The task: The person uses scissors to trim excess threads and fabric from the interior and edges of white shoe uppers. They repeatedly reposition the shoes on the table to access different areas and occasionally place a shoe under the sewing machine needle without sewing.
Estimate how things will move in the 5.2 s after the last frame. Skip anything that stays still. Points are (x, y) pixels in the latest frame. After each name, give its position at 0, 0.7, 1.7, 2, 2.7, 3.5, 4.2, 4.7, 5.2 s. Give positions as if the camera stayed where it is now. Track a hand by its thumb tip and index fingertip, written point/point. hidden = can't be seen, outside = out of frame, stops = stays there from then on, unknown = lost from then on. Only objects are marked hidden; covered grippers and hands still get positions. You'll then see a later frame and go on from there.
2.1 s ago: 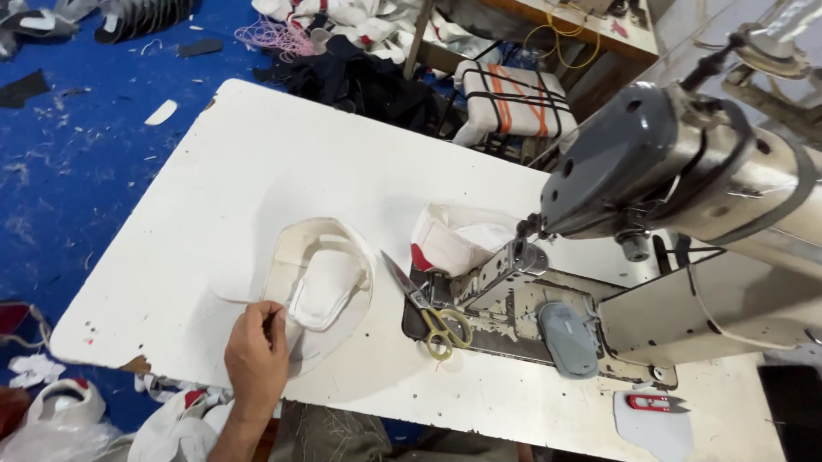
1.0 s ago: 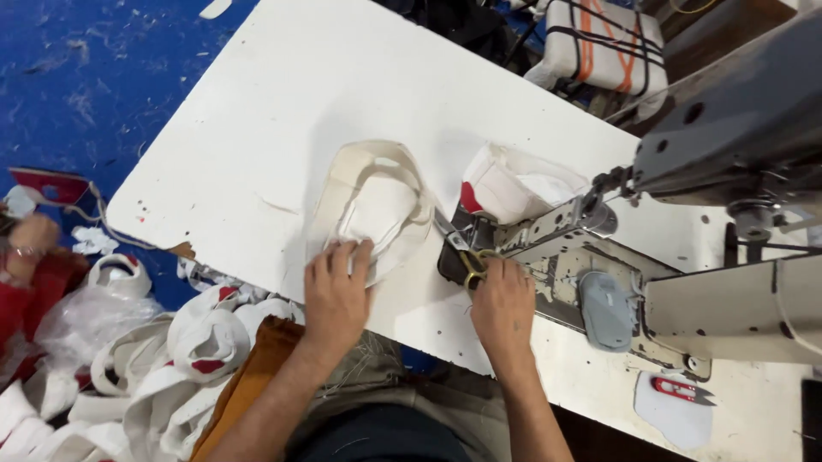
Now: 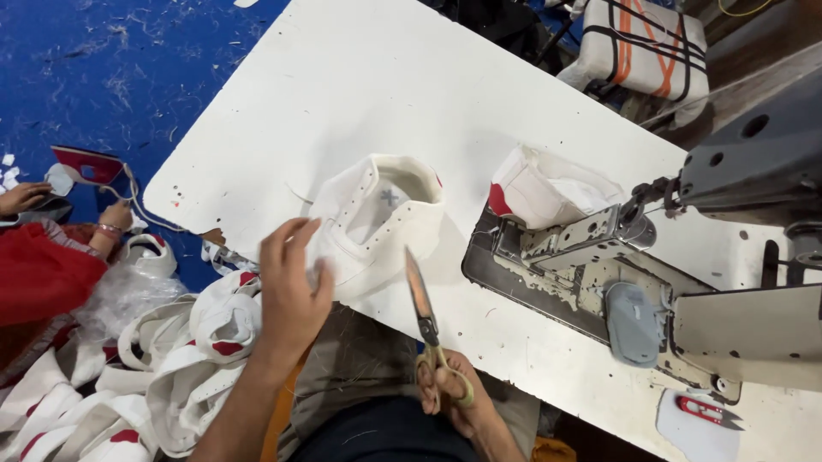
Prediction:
large scissors with brass handles: (430, 336) (425, 325) (403, 324) (430, 334) (449, 314) (432, 324) (453, 327) (434, 346) (454, 337)
white shoe upper with red heel: (375, 225) (370, 229) (371, 223) (369, 230) (405, 224) (403, 226) (403, 226) (413, 222) (405, 239)
left hand: (317, 259)/(308, 220) (289, 243)/(282, 237) (329, 258)/(303, 231) (346, 275)/(295, 240) (380, 305)/(403, 281) (354, 302)/(319, 248) (307, 332)/(279, 341) (407, 254)/(390, 205) (368, 298)/(385, 284)
right hand: (439, 368)/(428, 379) (468, 348)/(420, 365) (440, 339)/(413, 362) (464, 370)/(429, 377) (427, 350)/(431, 352) (433, 345)/(426, 363) (442, 357)/(437, 365) (427, 379)/(430, 384) (449, 363)/(445, 373)

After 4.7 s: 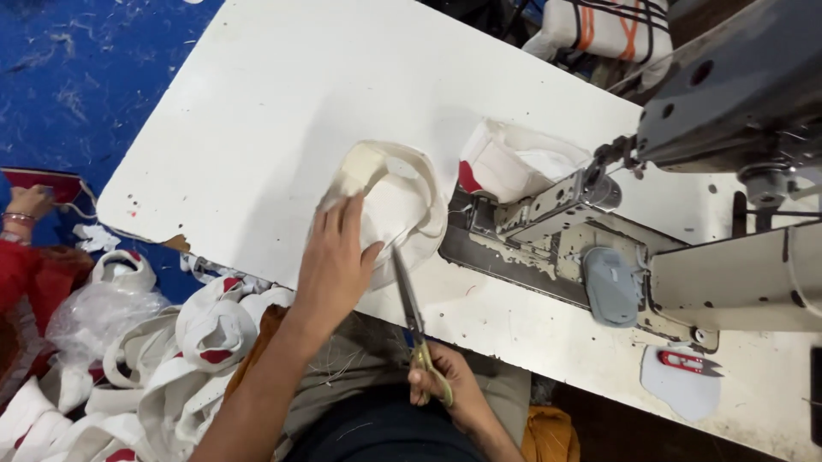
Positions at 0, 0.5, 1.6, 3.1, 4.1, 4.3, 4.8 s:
large scissors with brass handles: (417, 334) (437, 323) (440, 326) (419, 331) (415, 335) (419, 330) (396, 302)
white shoe upper with red heel: (385, 212) (380, 229) (349, 214) (356, 247) (368, 233) stops
left hand: (380, 245)/(357, 197) (345, 292)/(361, 277) (321, 265)/(326, 255) (366, 309)/(350, 289) (383, 228)/(372, 210) (373, 221)/(363, 217) (362, 220)/(353, 218)
right hand: (413, 368)/(417, 372) (433, 349)/(431, 360) (421, 356)/(427, 359) (434, 360)/(408, 377) (435, 353)/(413, 379) (434, 361)/(414, 377) (401, 332)/(392, 347)

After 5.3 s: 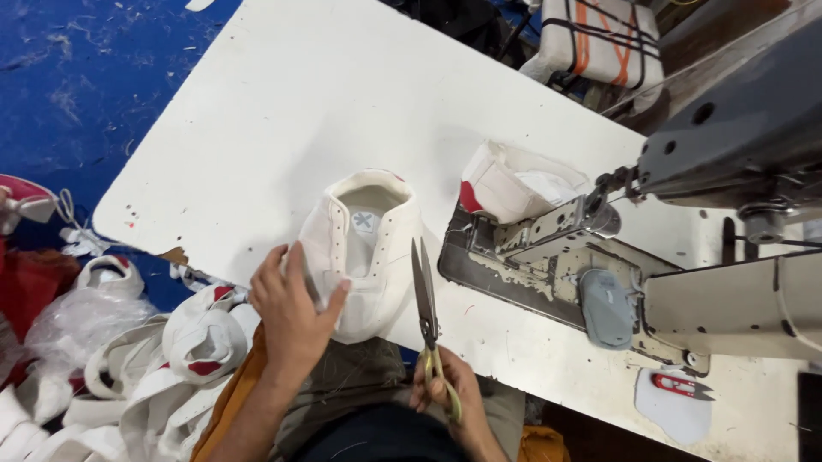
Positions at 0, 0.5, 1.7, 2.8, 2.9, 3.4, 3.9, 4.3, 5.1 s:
large scissors with brass handles: (430, 334) (377, 291) (442, 272) (453, 274) (456, 275) (454, 277) (439, 323) (387, 336) (433, 305)
white shoe upper with red heel: (362, 254) (361, 262) (369, 250) (375, 253) (367, 258) (369, 256) (328, 246) (318, 256) (178, 216)
left hand: (344, 284)/(294, 246) (346, 291)/(279, 244) (377, 303)/(356, 264) (351, 289)/(346, 263) (348, 310)/(342, 298) (380, 322)/(336, 262) (272, 283)/(279, 264) (267, 295)/(277, 277) (167, 326)/(175, 301)
right hand: (434, 381)/(418, 373) (384, 336)/(400, 328) (404, 298)/(407, 292) (412, 293)/(415, 291) (412, 295)/(415, 293) (412, 298)/(417, 292) (416, 359)/(416, 358) (386, 374)/(415, 366) (417, 341)/(434, 349)

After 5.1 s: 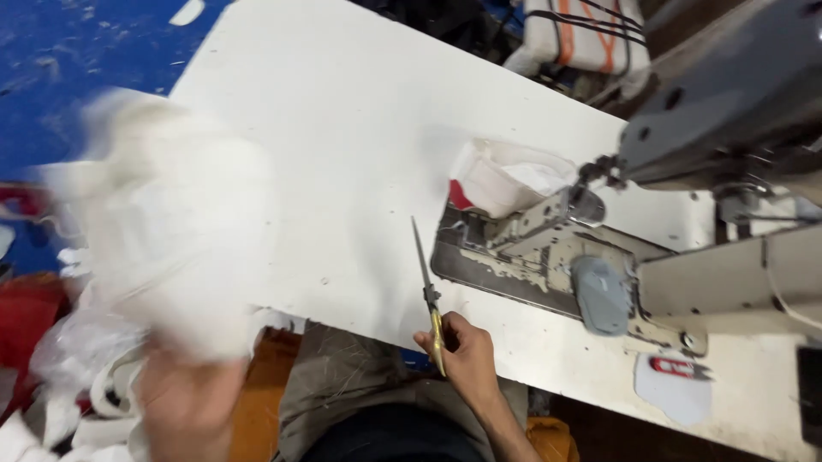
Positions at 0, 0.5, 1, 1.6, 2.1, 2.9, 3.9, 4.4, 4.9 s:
large scissors with brass handles: (432, 299) (465, 319) (485, 318) (473, 294) (404, 346) (422, 318) (430, 336) (440, 331) (431, 329)
white shoe upper with red heel: (506, 178) (506, 178) (327, 201) (391, 247) (380, 251) (386, 264) (390, 247) stops
left hand: (169, 331)/(175, 307) (490, 236)/(487, 168) (365, 252)/(353, 226) (356, 295)/(331, 232) (359, 316)/(322, 263) (362, 314)/(312, 262) (390, 319)/(373, 282) (329, 252)/(323, 249) (309, 281)/(302, 278)
right hand: (418, 335)/(435, 343) (446, 347)/(449, 360) (461, 344)/(456, 354) (440, 322)/(439, 323) (435, 371)/(404, 393) (434, 356)/(417, 360) (422, 365)/(420, 378) (435, 361)/(429, 375) (425, 354)/(419, 370)

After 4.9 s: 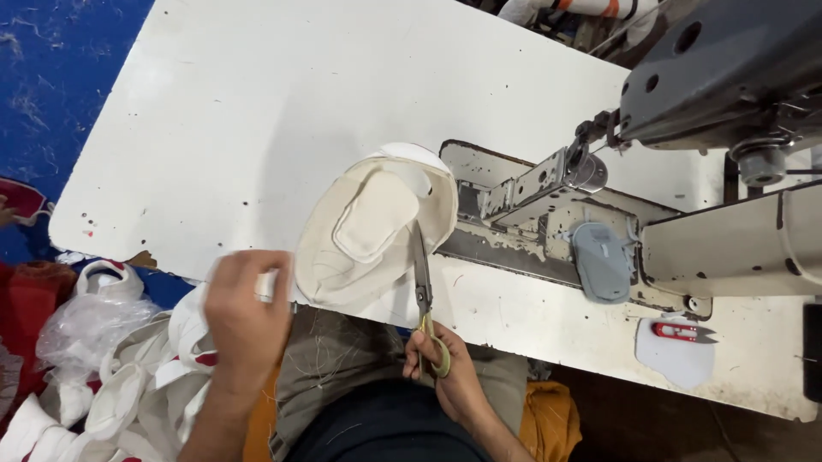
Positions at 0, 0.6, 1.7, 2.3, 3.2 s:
large scissors with brass handles: (424, 303) (376, 330) (361, 327) (413, 308) (390, 279)
white shoe upper with red heel: (375, 227) (375, 227) (375, 227) (373, 218) (282, 196)
left hand: (287, 260)/(280, 257) (272, 245)/(265, 248) (288, 260)/(279, 263) (321, 240)/(298, 219) (294, 271)/(270, 241)
right hand: (417, 329)/(413, 345) (433, 340)/(396, 384) (408, 329)/(384, 376) (455, 351)/(422, 367) (367, 328)/(394, 318)

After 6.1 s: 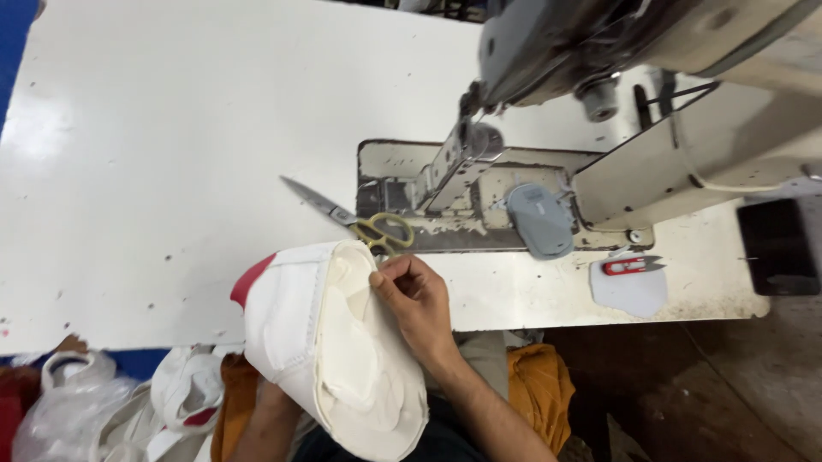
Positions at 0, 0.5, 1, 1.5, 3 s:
white shoe upper with red heel: (331, 346) (379, 239) (424, 200) (414, 195) (425, 191)
left hand: outside/(314, 419) (359, 216)/(372, 198) (410, 135)/(421, 140) (419, 154)/(428, 155) (451, 147)/(457, 130)
right hand: (376, 278)/(382, 281) (455, 197)/(446, 223) (480, 171)/(483, 210) (470, 170)/(468, 208) (482, 165)/(489, 164)

